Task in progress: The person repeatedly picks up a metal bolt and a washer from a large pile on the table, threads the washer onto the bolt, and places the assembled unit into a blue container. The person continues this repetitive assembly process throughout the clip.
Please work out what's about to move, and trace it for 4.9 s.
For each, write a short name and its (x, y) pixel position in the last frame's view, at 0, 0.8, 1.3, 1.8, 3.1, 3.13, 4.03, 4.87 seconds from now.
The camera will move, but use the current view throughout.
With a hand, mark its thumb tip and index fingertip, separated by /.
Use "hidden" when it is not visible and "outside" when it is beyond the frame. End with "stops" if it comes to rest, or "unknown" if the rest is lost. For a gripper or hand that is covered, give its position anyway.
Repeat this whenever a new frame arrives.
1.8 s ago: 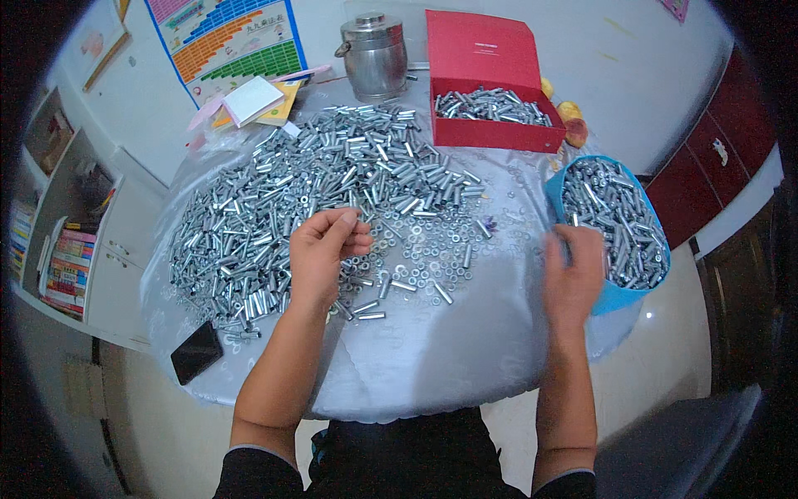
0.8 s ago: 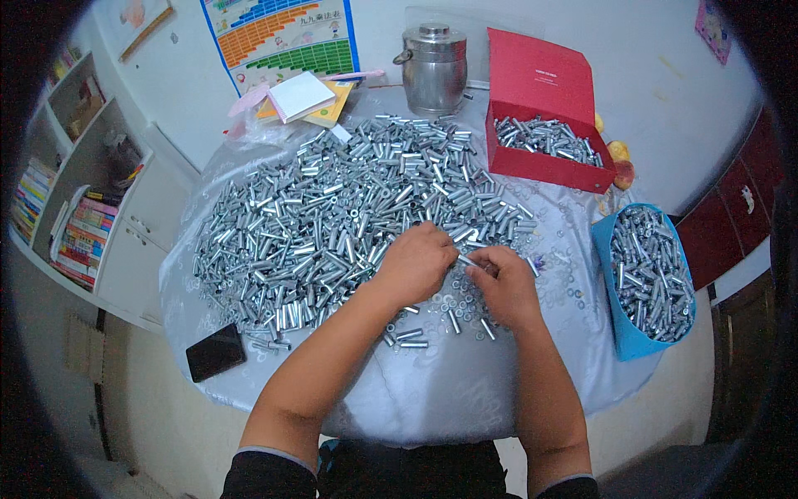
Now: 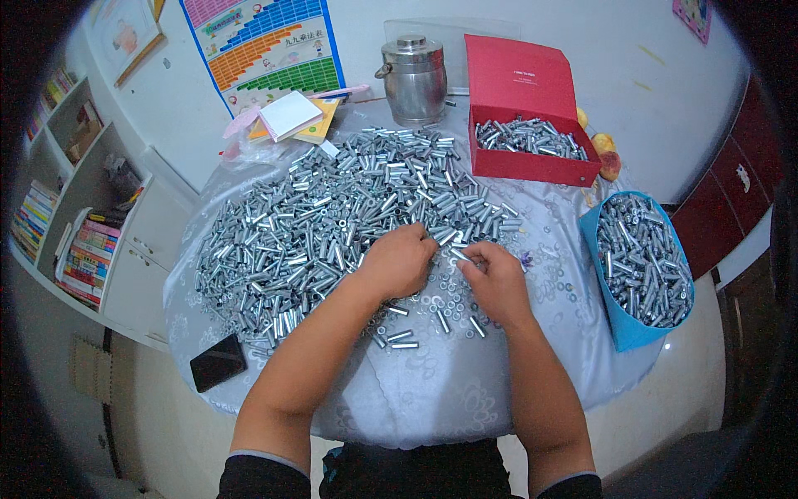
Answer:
metal sleeve: (461, 256) (458, 255) (432, 267) (429, 276) (412, 266) (412, 266) (421, 273) (416, 264)
metal bolt: hidden (410, 257) (428, 281) hidden (449, 251) (449, 251) (442, 262) (441, 263)
left hand: (424, 261)/(423, 255) (415, 263)/(416, 260) (417, 276)/(418, 269) (428, 285)/(422, 276) (402, 267)/(403, 256) (402, 267)/(403, 255) (420, 282)/(422, 266) (401, 265)/(405, 259)
right hand: (464, 265)/(471, 257) (460, 265)/(466, 253) (438, 278)/(437, 263) (436, 283)/(440, 272) (460, 251)/(456, 238) (461, 251)/(457, 238) (461, 250)/(462, 243) (458, 255)/(462, 248)

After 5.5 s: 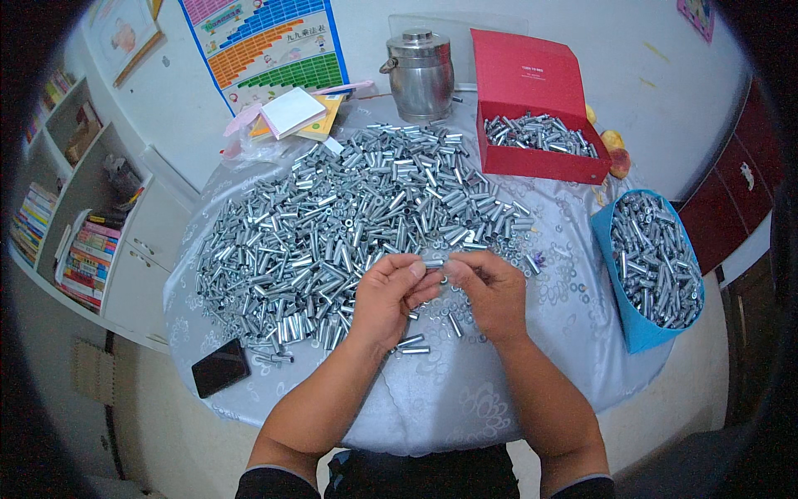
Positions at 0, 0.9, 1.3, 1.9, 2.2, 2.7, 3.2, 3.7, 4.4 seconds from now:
metal sleeve: (433, 263) (403, 255) (406, 253) hidden hidden hidden hidden hidden hidden
metal bolt: (446, 263) (403, 255) (407, 251) (442, 274) (443, 274) (440, 276) (444, 276) (423, 263) hidden
left hand: (416, 265)/(418, 260) (385, 248)/(401, 239) (404, 262)/(406, 247) (435, 291)/(440, 269) (435, 292)/(439, 271) (433, 291)/(438, 271) (436, 293)/(440, 273) (418, 279)/(421, 259) (399, 261)/(398, 243)
right hand: (455, 267)/(455, 262) (501, 245)/(504, 242) (466, 272)/(466, 266) (461, 264)/(457, 261) (457, 269)/(454, 264) (453, 273)/(449, 269) (456, 267)/(452, 262) (465, 271)/(464, 265) (442, 273)/(442, 259)

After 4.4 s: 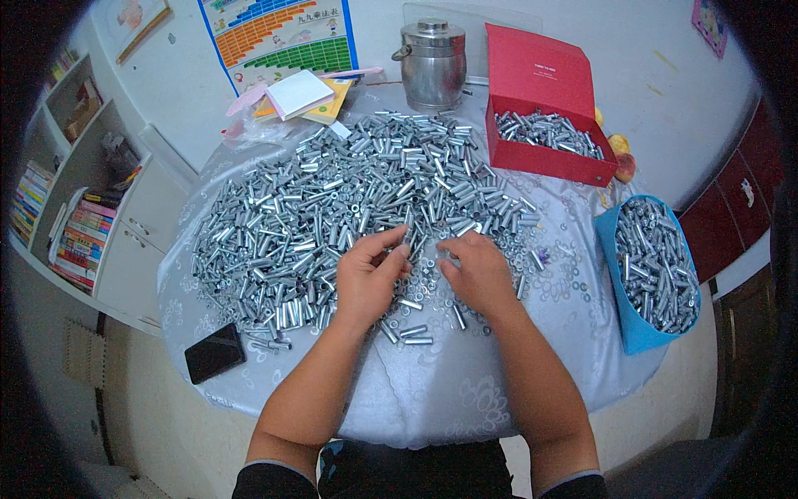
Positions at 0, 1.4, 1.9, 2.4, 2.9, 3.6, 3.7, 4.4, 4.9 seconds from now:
metal sleeve: hidden hidden hidden hidden (457, 251) (475, 272) (472, 273) (470, 275) (477, 278)
metal bolt: hidden (421, 247) (442, 261) (445, 263) (445, 264) (442, 262) (442, 263) (439, 257) (438, 258)
left hand: (405, 249)/(404, 231) (417, 262)/(419, 243) (431, 275)/(436, 257) (434, 276)/(439, 260) (435, 278)/(438, 259) (438, 278)/(441, 249) (438, 278)/(443, 252) (435, 272)/(438, 246) (434, 271)/(435, 244)
right hand: (447, 264)/(447, 249) (455, 257)/(457, 253) (462, 255)/(457, 250) (462, 257)/(454, 255) (465, 253)/(463, 246) (460, 265)/(459, 251) (458, 265)/(457, 251) (454, 262)/(454, 247) (460, 265)/(455, 248)

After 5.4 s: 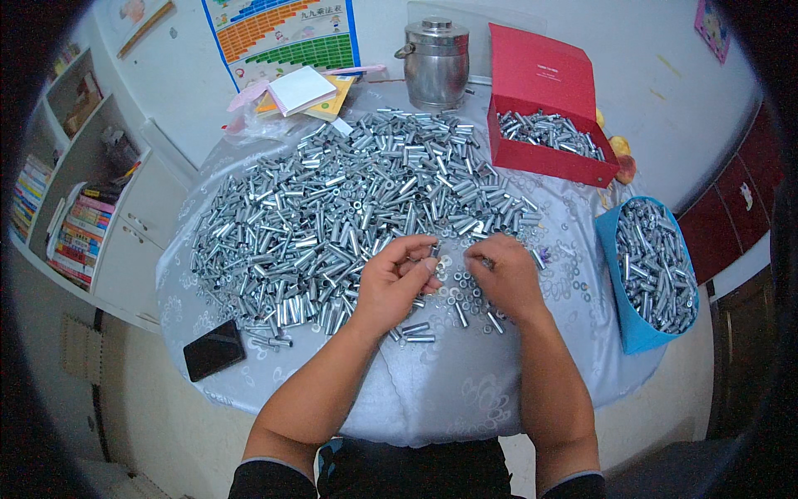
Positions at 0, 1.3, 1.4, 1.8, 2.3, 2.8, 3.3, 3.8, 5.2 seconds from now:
metal bolt: (434, 251) (442, 261) (443, 261) (447, 262) (440, 259) (431, 251) (437, 261) (440, 264) (443, 258)
left hand: (433, 264)/(433, 243) (442, 277)/(441, 253) (442, 277)/(442, 253) (442, 277)/(441, 256) (438, 274)/(437, 259) (428, 264)/(425, 251) (434, 271)/(434, 256) (436, 274)/(438, 259) (433, 263)/(438, 257)
right hand: (476, 260)/(474, 253) (471, 250)/(466, 250) (467, 253)/(462, 253) (464, 251)/(461, 253) (457, 259)/(457, 253) (456, 285)/(461, 276) (467, 257)/(466, 246) (465, 258)/(462, 257) (468, 253)/(466, 257)

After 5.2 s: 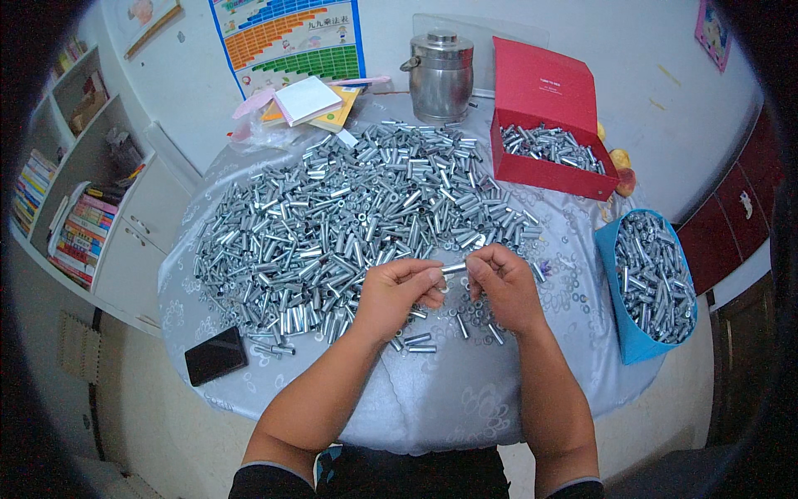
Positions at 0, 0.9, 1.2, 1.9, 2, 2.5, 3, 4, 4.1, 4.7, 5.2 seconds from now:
metal sleeve: (454, 267) (444, 266) (445, 266) (447, 271) (443, 267) (447, 262) (541, 297) hidden hidden hidden hidden
metal bolt: (445, 269) (442, 266) (443, 266) (445, 271) (441, 267) (444, 263) (538, 297) hidden hidden hidden hidden
small metal nut: (468, 264) (461, 266) (462, 268) (465, 275) (458, 267) (464, 256) (553, 303) hidden hidden hidden hidden
metal sleeve: hidden hidden hidden hidden hidden hidden hidden (483, 248) (481, 252) (482, 259) (466, 258)
left hand: (436, 274)/(440, 268) (425, 265)/(430, 261) (426, 267)/(431, 262) (427, 267)/(431, 263) (426, 267)/(429, 262) (433, 273)/(433, 264) (526, 289)/(527, 283) (405, 251)/(407, 248) (395, 252)/(398, 247) (425, 268)/(421, 255) (410, 256)/(409, 240)
right hand: (470, 265)/(468, 269) (466, 260)/(462, 275) (464, 265)/(461, 273) (466, 266)/(463, 273) (468, 262)/(462, 268) (467, 268)/(462, 262) (553, 309)/(551, 301) (496, 258)/(500, 245) (484, 261)/(489, 248) (479, 265)/(483, 254) (467, 273)/(469, 255)

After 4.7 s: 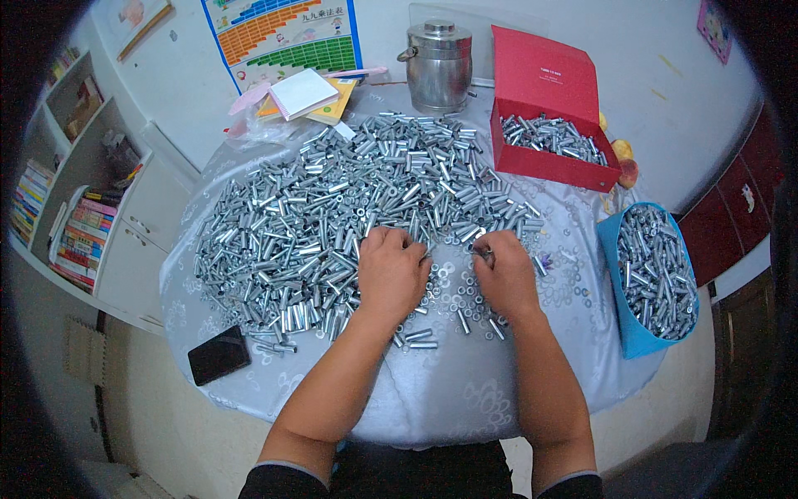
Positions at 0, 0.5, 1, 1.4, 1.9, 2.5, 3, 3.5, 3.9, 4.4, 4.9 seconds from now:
metal sleeve: (483, 253) (467, 253) (466, 253) (461, 259) (461, 256) (455, 254) (449, 254) (448, 256) (434, 248) (437, 252) (445, 260)
metal bolt: hidden (416, 241) (412, 240) (417, 250) (420, 253) (435, 255) (436, 256) (437, 258) (429, 249) (432, 253) (440, 261)
left hand: (425, 263)/(421, 250) (409, 252)/(409, 235) (405, 251)/(411, 227) (415, 254)/(420, 245) (422, 256)/(418, 241) (420, 254)/(424, 247) (425, 256)/(436, 249) (429, 260)/(433, 253) (417, 253)/(420, 248) (419, 255)/(423, 252) (426, 258)/(431, 257)
right hand: (480, 259)/(484, 248) (467, 267)/(469, 250) (467, 268)/(469, 251) (464, 272)/(464, 254) (464, 267)/(466, 246) (470, 256)/(471, 249) (468, 262)/(464, 251) (469, 257)/(469, 259) (469, 276)/(476, 270) (469, 285)/(476, 279) (476, 254)/(473, 253)

